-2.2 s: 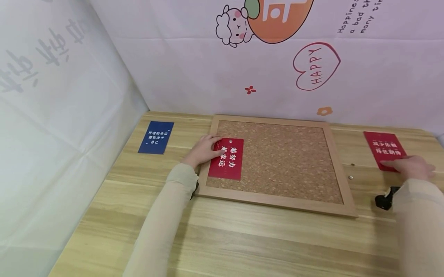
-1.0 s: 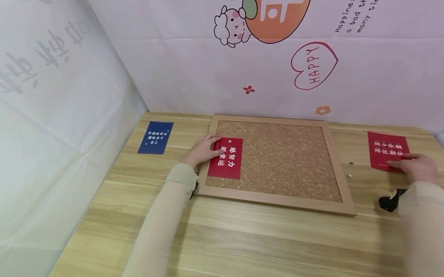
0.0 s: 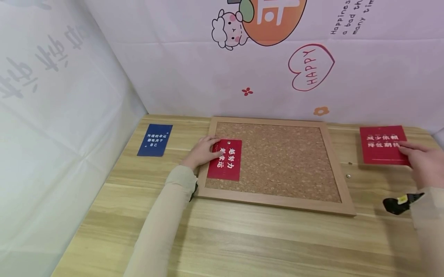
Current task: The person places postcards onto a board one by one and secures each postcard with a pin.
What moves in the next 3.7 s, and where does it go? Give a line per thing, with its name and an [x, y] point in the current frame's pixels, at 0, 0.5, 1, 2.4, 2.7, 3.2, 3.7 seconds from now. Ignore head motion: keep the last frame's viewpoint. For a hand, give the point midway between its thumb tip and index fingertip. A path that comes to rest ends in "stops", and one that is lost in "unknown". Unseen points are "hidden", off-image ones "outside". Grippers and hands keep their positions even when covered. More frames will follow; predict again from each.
red postcard reading 减少依赖 降低期待: [369, 144] [359, 140] hidden [269, 159] [266, 160] [263, 162] [263, 162]

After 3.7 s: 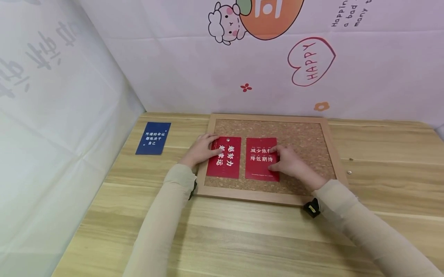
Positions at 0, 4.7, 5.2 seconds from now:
small metal pin: [350, 159] [348, 159] [333, 150]
right hand: [274, 160] [352, 160] unknown

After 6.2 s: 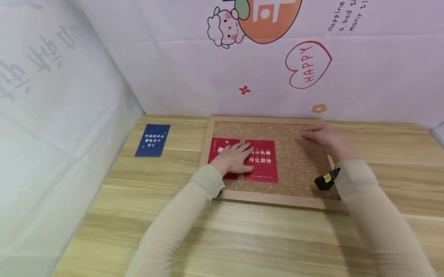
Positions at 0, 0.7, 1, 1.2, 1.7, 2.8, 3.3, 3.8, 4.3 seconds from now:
small metal pin: [301, 134] [265, 139] [261, 140] stops
right hand: [305, 132] [270, 137] [266, 139] stops

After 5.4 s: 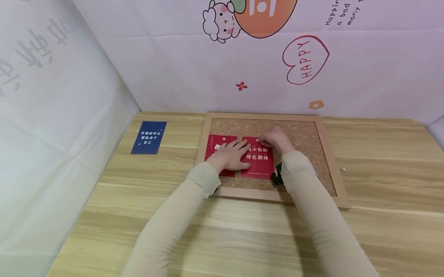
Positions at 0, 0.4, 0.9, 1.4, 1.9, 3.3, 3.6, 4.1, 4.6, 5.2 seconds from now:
right hand: [264, 141] [266, 141] [271, 134] [306, 129] [323, 136] [323, 140] stops

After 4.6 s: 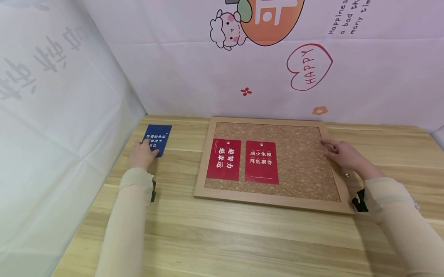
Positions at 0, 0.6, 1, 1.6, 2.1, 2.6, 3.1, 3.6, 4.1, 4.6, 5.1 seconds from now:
blue postcard with white text: [155, 141] [155, 141] [157, 142] [156, 140] [161, 134] [184, 118] [217, 114] [249, 123] [271, 143] [287, 153] [288, 159]
left hand: [156, 145] [156, 148] [157, 150] [160, 145] [160, 129] [181, 118] [214, 116] [247, 127] [270, 146] [285, 154] [285, 157]

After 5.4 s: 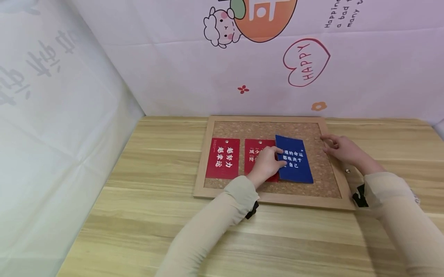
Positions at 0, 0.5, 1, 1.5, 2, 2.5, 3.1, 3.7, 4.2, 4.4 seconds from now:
left hand: [290, 157] [295, 161] stops
right hand: [326, 142] [326, 142] [326, 142] [326, 141] [326, 141] [326, 141] [337, 141] [349, 163] [350, 169] [349, 169]

